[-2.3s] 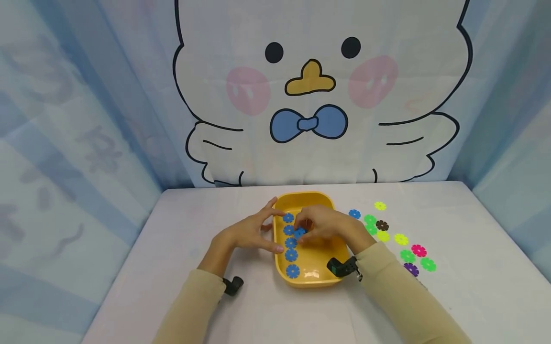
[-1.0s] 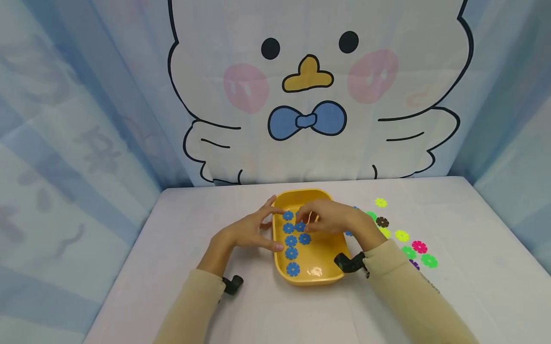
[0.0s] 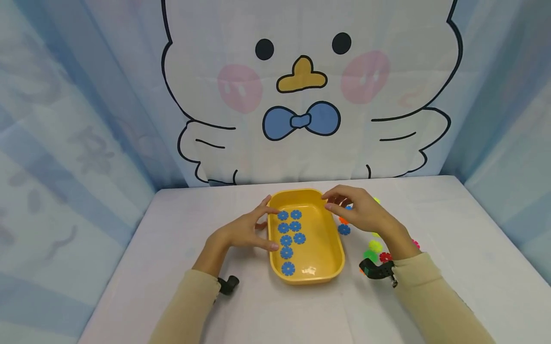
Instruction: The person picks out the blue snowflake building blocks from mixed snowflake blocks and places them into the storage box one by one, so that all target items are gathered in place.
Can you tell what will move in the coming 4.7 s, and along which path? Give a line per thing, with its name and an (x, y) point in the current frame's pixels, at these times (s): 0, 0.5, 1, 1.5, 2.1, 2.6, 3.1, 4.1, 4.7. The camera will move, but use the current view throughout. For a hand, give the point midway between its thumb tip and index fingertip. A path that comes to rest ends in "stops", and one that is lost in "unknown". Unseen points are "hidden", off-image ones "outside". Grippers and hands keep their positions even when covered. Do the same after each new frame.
blue snowflake block: (343, 229) (343, 229) (343, 229) (343, 229) (343, 229) (342, 229) (343, 229) (345, 229) (349, 215)
right hand: (325, 204) (340, 208) (347, 217) (346, 224) (342, 226) (340, 230) (342, 228) (341, 232) (345, 219)

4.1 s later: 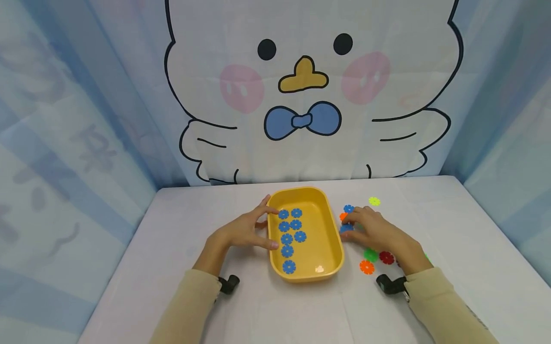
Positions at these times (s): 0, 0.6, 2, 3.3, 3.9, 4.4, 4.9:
blue snowflake block: (346, 228) (350, 215) (315, 219) (302, 243) (301, 246) stops
right hand: (342, 232) (346, 219) (313, 222) (298, 247) (298, 249) (296, 247) (301, 225)

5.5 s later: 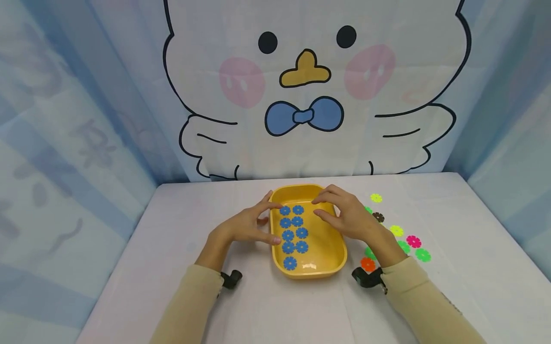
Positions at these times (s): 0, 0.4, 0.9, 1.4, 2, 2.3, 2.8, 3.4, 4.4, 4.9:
blue snowflake block: (350, 206) (350, 206) (350, 206) (350, 206) (350, 206) (350, 206) (350, 204) (351, 205) (350, 200) (346, 195)
right hand: (315, 209) (323, 204) (340, 197) (349, 189) (350, 199) (349, 202) (349, 205) (348, 207) (349, 203) (345, 200)

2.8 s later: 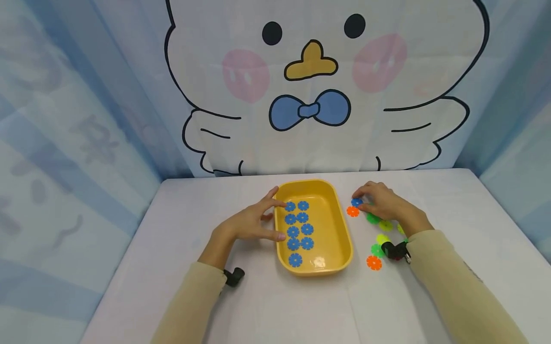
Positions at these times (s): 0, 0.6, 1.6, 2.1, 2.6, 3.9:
blue snowflake block: (356, 202) (357, 202) (357, 198) (352, 193) (343, 198) (312, 234)
right hand: (355, 202) (354, 204) (355, 200) (351, 197) (341, 202) (312, 240)

